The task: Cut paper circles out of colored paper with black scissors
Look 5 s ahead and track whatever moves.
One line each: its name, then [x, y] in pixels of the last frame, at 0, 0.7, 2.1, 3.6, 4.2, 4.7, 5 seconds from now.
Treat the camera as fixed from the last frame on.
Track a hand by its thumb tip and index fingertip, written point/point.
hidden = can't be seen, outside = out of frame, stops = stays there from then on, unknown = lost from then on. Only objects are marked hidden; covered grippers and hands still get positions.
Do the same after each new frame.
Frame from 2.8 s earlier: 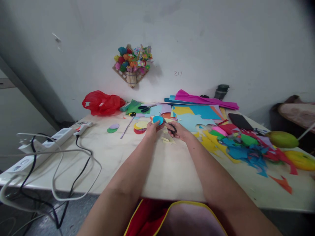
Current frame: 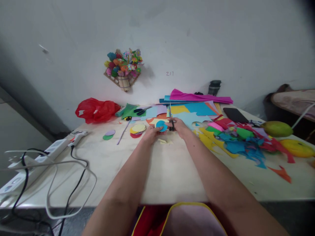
black-handled scissors: [171, 121] [170, 118] [168, 128] stops
blue circle template with pale yellow paper: [161, 126] [162, 124] [156, 122] stops
left hand: [164, 127]/[164, 126] [164, 124]/[164, 124] [158, 121]/[156, 122] stops
right hand: [163, 124]/[168, 120] [165, 124]/[168, 117] [162, 126]/[164, 130] stops

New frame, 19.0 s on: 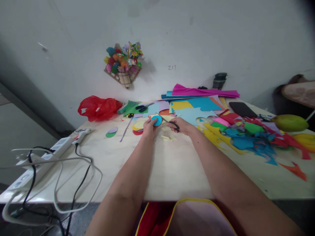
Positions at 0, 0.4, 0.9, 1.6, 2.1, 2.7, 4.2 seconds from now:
black-handled scissors: [171, 124] [174, 122] [174, 116] [173, 116] [173, 120] [171, 124] [171, 124]
blue circle template with pale yellow paper: [157, 120] [157, 121] [165, 125] [164, 124] [158, 120] stops
left hand: [158, 117]/[156, 118] [159, 118]/[158, 118] [167, 123]/[164, 125] [166, 122]/[163, 123] [161, 118]/[158, 120] stops
right hand: [166, 125]/[171, 127] [166, 122]/[171, 124] [166, 121]/[171, 116] [167, 121]/[170, 116] [165, 120]/[169, 122] [164, 125]/[170, 128] [163, 124]/[169, 126]

